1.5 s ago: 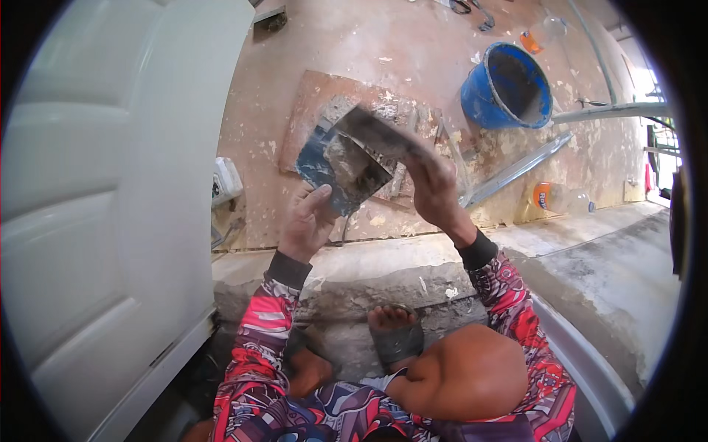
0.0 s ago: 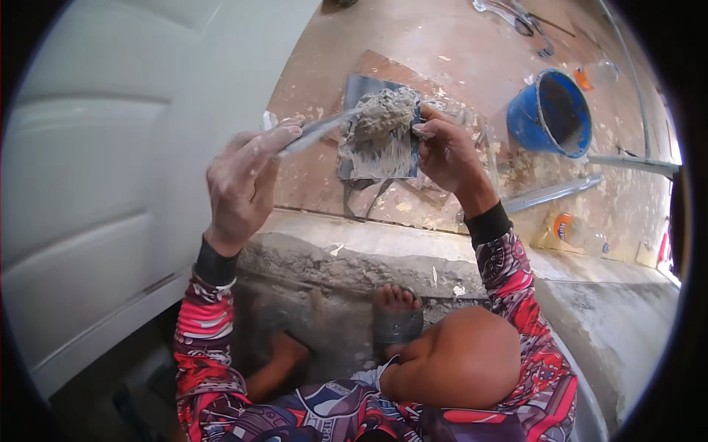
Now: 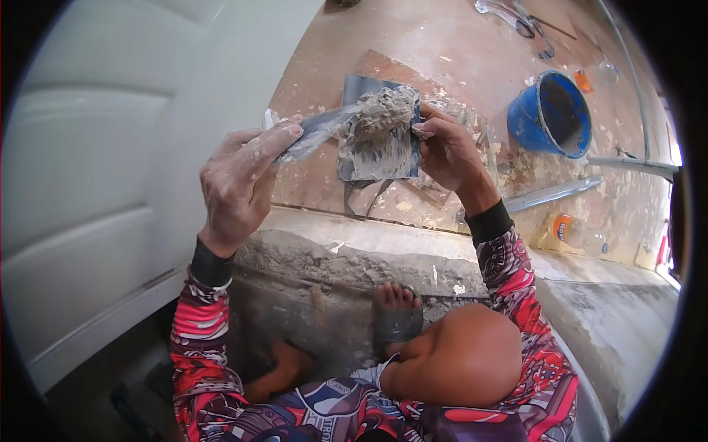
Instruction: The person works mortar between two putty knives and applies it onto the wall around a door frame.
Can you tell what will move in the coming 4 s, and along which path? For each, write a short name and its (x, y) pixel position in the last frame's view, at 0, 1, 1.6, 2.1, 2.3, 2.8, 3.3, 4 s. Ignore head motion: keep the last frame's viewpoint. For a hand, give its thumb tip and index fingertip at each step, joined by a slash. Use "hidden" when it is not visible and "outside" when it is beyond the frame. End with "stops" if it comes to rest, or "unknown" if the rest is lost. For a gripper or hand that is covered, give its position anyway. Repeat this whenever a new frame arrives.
blue steel putty knife: (317, 130) (235, 307) (251, 292) (243, 296) (249, 303) (271, 295) (240, 302) (125, 392)
blue steel putty knife: (379, 128) (277, 249) (269, 226) (299, 265) (289, 242) (261, 250) (261, 247) (179, 331)
left hand: (271, 152)/(291, 129) (215, 314)/(227, 304) (234, 296)/(238, 273) (230, 306)/(233, 286) (238, 309)/(241, 292) (264, 301)/(259, 283) (235, 313)/(230, 297) (134, 400)/(126, 391)
right hand: (420, 127)/(401, 109) (295, 238)/(275, 218) (290, 220)/(272, 206) (319, 260)/(306, 249) (311, 248)/(307, 241) (280, 264)/(272, 249) (279, 252)/(267, 240) (183, 350)/(170, 318)

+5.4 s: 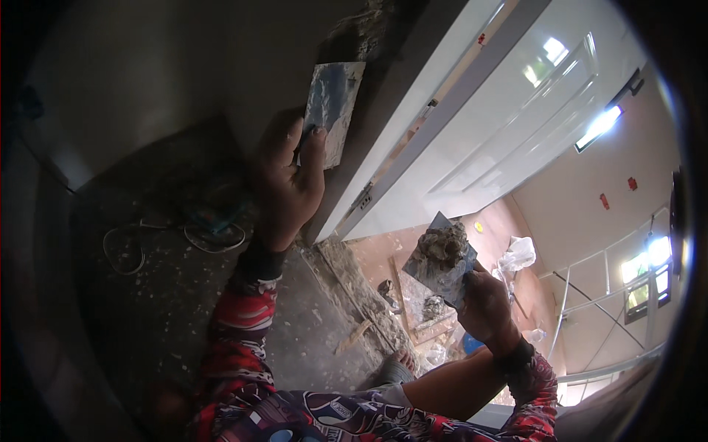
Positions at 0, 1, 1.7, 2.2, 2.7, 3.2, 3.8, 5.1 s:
blue steel putty knife: (332, 113) (379, 251) (372, 238) (343, 231) (348, 272) (354, 248) (348, 79) (352, 68)
blue steel putty knife: (441, 259) (405, 269) (392, 248) (387, 243) (391, 245) (389, 242) (382, 244) (383, 243)
left hand: (318, 131)/(318, 122) (338, 244)/(369, 239) (350, 233)/(362, 226) (337, 222)/(337, 224) (338, 263)/(342, 258) (337, 236)/(344, 229) (343, 103)/(325, 87) (348, 58)/(331, 48)
right hand: (473, 271)/(453, 251) (436, 271)/(417, 256) (414, 242)/(407, 239) (410, 241)/(397, 234) (405, 247)/(394, 242) (411, 242)/(397, 233) (408, 248)/(394, 237) (409, 248)/(394, 237)

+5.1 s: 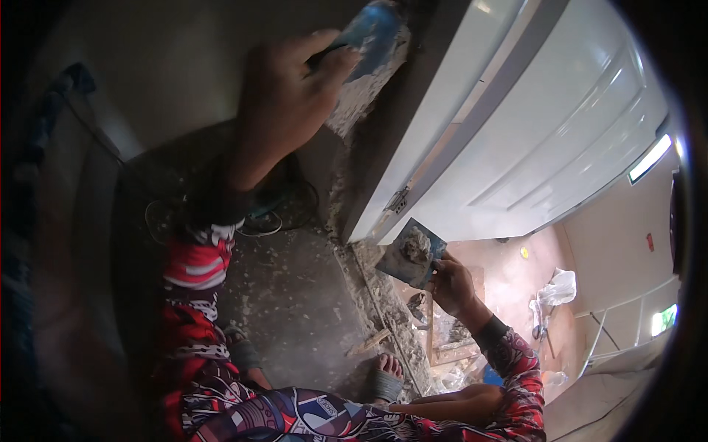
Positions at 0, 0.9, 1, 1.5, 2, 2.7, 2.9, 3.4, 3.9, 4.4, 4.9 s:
blue steel putty knife: (363, 64) (373, 60) (371, 59) (365, 62) (371, 69) (319, 255) (309, 258) (324, 295) (349, 235) (411, 265) (402, 267)
blue steel putty knife: (412, 253) (413, 253) (412, 253) (413, 251) (411, 250) (414, 255) (407, 247) (410, 252) (409, 246) (420, 266) (419, 267)
left hand: (354, 53)/(342, 45) (361, 40)/(338, 48) (358, 34)/(333, 42) (356, 43)/(345, 20) (369, 59)/(357, 38) (308, 247)/(308, 243) (300, 257)/(303, 258) (302, 296)/(297, 291) (345, 260)/(341, 261) (385, 268)/(404, 260) (387, 267)/(394, 263)
right hand: (437, 263)/(424, 248) (440, 261)/(428, 249) (439, 260)/(428, 248) (440, 259)/(428, 246) (439, 259)/(428, 246) (432, 262)/(421, 252) (427, 258)/(417, 249) (429, 264)/(418, 252) (431, 257)/(422, 251) (439, 268)/(432, 268) (436, 266)/(428, 266)

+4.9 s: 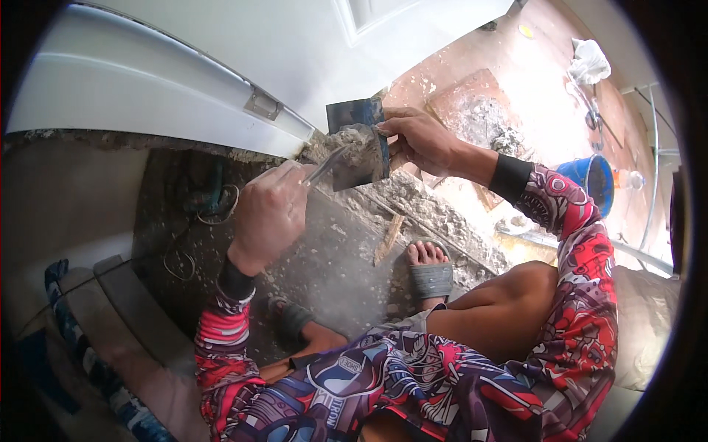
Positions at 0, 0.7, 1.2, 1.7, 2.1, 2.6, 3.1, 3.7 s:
blue steel putty knife: (324, 167) (318, 191) (307, 194) (285, 193) (272, 198) (261, 182) (251, 177) (232, 194)
blue steel putty knife: (358, 144) (355, 140) (347, 137) (336, 141) (340, 143) (335, 145) (326, 128) (306, 144)
left hand: (302, 183)/(309, 170) (303, 187)/(310, 182) (287, 189)/(299, 180) (264, 188)/(283, 173) (250, 191)/(269, 172) (239, 192)/(252, 182) (236, 202)/(241, 198) (212, 208)/(217, 196)
right hand: (380, 127)/(371, 133) (380, 126)/(370, 133) (375, 128)/(362, 130) (365, 130)/(356, 134) (368, 131)/(358, 136) (366, 130)/(352, 132) (354, 118)/(340, 121) (336, 128)/(315, 124)

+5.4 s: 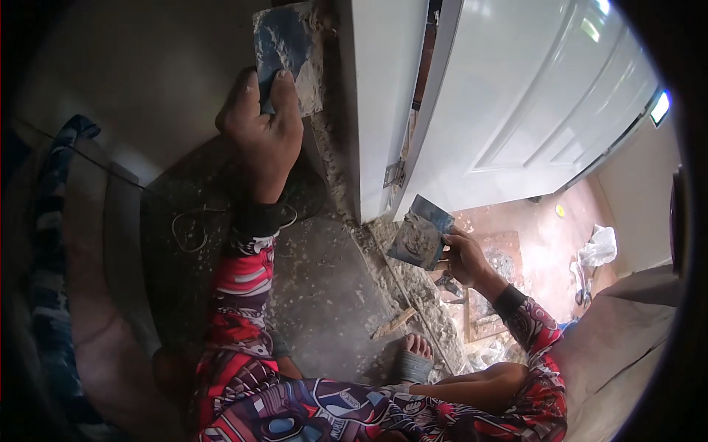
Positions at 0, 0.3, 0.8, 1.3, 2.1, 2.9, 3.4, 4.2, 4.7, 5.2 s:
blue steel putty knife: (289, 59) (304, 64) (318, 63) (301, 48) (276, 63) (329, 75) (288, 57) (278, 68) (267, 105) (337, 244)
blue steel putty knife: (420, 232) (425, 235) (423, 235) (423, 235) (424, 235) (422, 236) (424, 234) (427, 235) (425, 241) (442, 274)
left hand: (286, 77)/(278, 76) (306, 89)/(298, 90) (317, 79)/(304, 90) (296, 41)/(275, 19) (259, 35)/(258, 34) (319, 114)/(314, 112) (272, 54)/(260, 53) (260, 84)/(249, 89) (244, 119)/(244, 125) (322, 244)/(324, 237)
right hand: (447, 235)/(436, 229) (450, 238)/(439, 230) (449, 238)/(438, 232) (448, 239)/(438, 233) (450, 237)/(440, 231) (448, 238)/(437, 232) (448, 239)/(437, 232) (452, 238)/(442, 232) (448, 241)/(438, 237) (461, 277)/(455, 273)

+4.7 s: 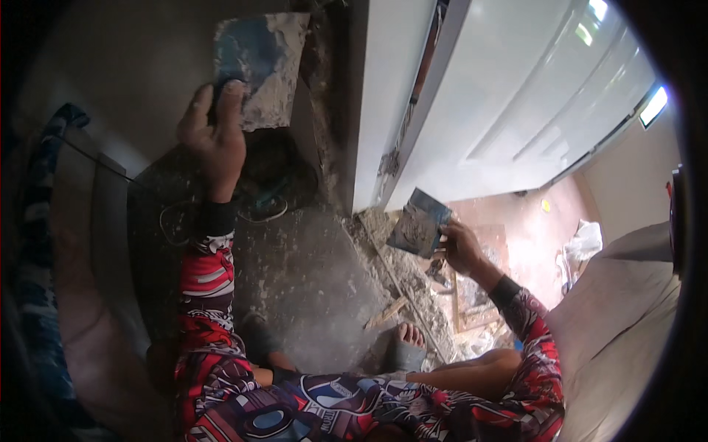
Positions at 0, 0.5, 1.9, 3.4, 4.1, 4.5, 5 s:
blue steel putty knife: (260, 71) (327, 226) (336, 238) (284, 43) (335, 21) (330, 43) (288, 51)
blue steel putty knife: (419, 223) (436, 258) (372, 261) (426, 260) (433, 273) (437, 266) (463, 226)
left hand: (233, 85)/(233, 92) (311, 226)/(313, 219) (330, 235)/(323, 226) (279, 91)/(272, 78) (362, 74)/(362, 40) (333, 101)/(336, 77) (269, 90)/(259, 77)
right hand: (444, 224)/(433, 219) (457, 261)/(449, 257) (388, 264)/(385, 270) (450, 269)/(447, 265) (455, 284)/(451, 279) (460, 276)/(456, 270) (498, 239)/(484, 223)

